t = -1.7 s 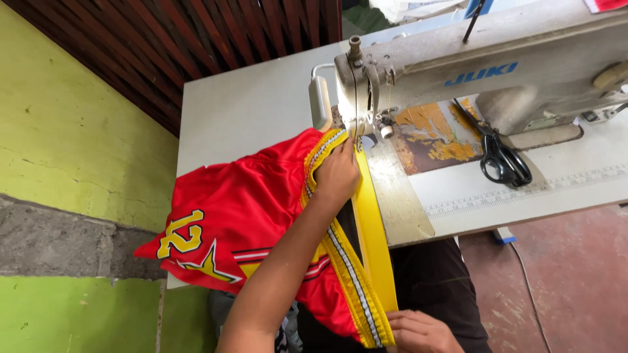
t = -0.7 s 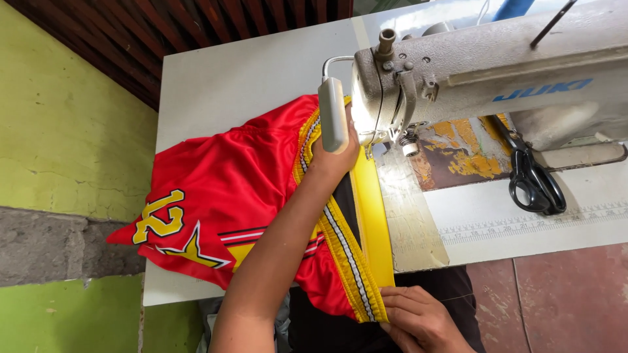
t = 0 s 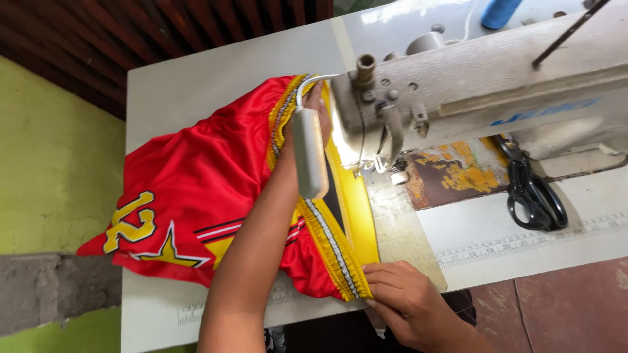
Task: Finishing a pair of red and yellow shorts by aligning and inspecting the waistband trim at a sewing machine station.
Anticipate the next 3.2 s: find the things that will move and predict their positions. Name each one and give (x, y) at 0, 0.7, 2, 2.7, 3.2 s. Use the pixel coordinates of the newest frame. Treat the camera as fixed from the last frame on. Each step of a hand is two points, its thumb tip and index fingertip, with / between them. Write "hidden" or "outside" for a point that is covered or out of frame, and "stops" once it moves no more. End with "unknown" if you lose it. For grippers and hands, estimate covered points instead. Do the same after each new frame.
red and yellow shorts: (234, 186) (220, 156) (240, 261) (241, 265) (241, 258)
left hand: (320, 106)/(320, 93) (301, 73)/(298, 54) (348, 197)/(347, 206) (348, 185)/(341, 157) (345, 171)/(337, 147)
right hand: (367, 298)/(361, 294) (355, 241)/(353, 238) (376, 295)/(357, 291) outside (378, 352)/(364, 341)

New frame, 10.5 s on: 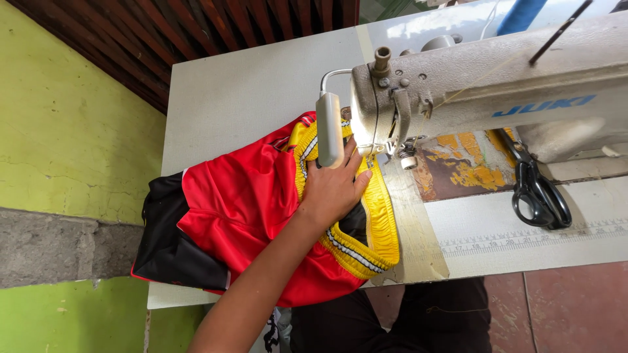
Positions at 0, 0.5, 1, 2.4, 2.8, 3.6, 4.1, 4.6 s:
red and yellow shorts: (265, 214) (266, 217) (271, 230) (271, 218) (268, 205) (259, 165) (254, 142) (264, 147)
left hand: (369, 172)/(360, 151) (362, 161)/(356, 162) (361, 153)/(355, 147) (358, 144)/(353, 123) (340, 123)/(350, 114) (343, 89)/(348, 71) (337, 66)/(338, 49) (330, 158)/(285, 167)

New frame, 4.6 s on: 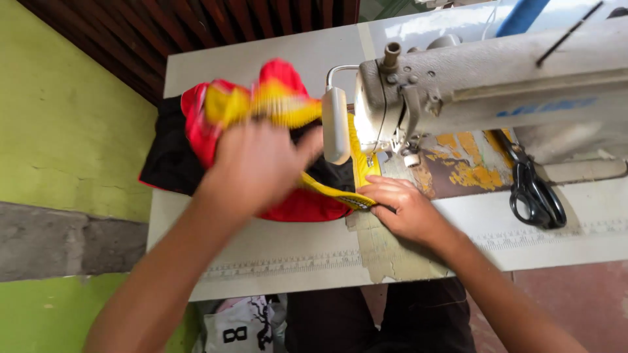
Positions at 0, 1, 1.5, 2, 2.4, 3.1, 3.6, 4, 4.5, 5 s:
red and yellow shorts: (260, 137) (257, 240) (268, 243) (261, 218) (256, 197) (251, 174) (248, 154) (263, 200) (268, 237) (273, 237)
left hand: (329, 149)/(281, 158) (362, 167)/(361, 143) (359, 158)/(357, 139) (338, 124)/(346, 116) (339, 93)/(334, 97) (338, 86)/(337, 64) (330, 58)/(330, 45) (317, 131)/(282, 139) (420, 229)/(411, 237) (359, 172)/(360, 153)
right hand: (372, 207)/(361, 198) (387, 341)/(377, 330) outside (381, 332)/(379, 319) (373, 291)/(371, 284) (363, 242)/(360, 235) (363, 212)/(361, 206) (376, 205)/(362, 199) (384, 297)/(360, 286) outside/(386, 348)

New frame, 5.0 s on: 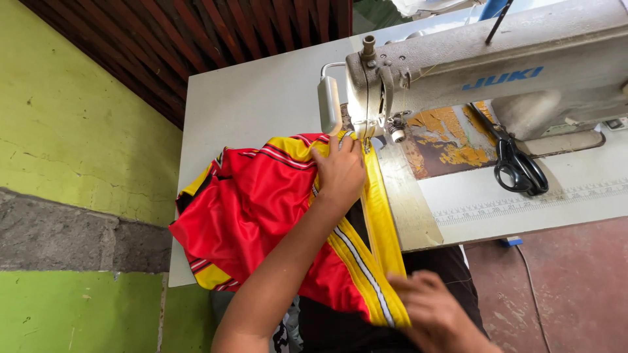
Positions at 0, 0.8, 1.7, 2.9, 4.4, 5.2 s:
red and yellow shorts: (285, 216) (285, 212) (277, 173) (269, 129) (284, 194) (291, 201)
left hand: (358, 157)/(358, 141) (358, 140)/(354, 123) (348, 107)/(346, 87) (327, 75)/(334, 61) (354, 144)/(354, 133) (356, 137)/(350, 119)
right hand: (400, 318)/(390, 309) (395, 328)/(392, 315) (384, 253)/(374, 247) (368, 187)/(360, 180) (389, 265)/(376, 260) (389, 313)/(397, 307)

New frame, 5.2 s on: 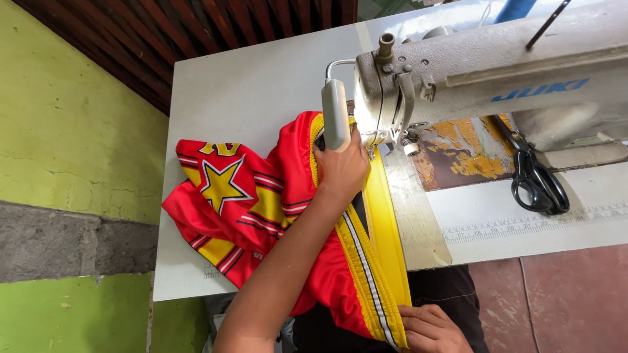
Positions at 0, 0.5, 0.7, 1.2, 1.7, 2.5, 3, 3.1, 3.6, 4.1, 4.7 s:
red and yellow shorts: (289, 216) (281, 197) (281, 183) (276, 153) (271, 137) (269, 152) (270, 243) (269, 239) (269, 244) (270, 238) (272, 212)
left hand: (362, 145)/(355, 123) (354, 126)/(348, 109) (353, 120)/(351, 102) (344, 94)/(344, 78) (337, 76)/(336, 58) (305, 145)/(273, 163) (411, 200)/(397, 216) (381, 182)/(373, 192) (365, 166)/(363, 141) (365, 161)/(362, 140) (358, 140)/(355, 115)
right hand: (394, 342)/(402, 336) (385, 303)/(385, 296) (382, 286)/(380, 279) (377, 249)/(375, 246) (371, 217)/(367, 211) (378, 200)/(366, 191) (392, 279)/(368, 269) (392, 278)/(372, 271) outside/(373, 340) (389, 348)/(383, 330) (395, 300)/(382, 292)

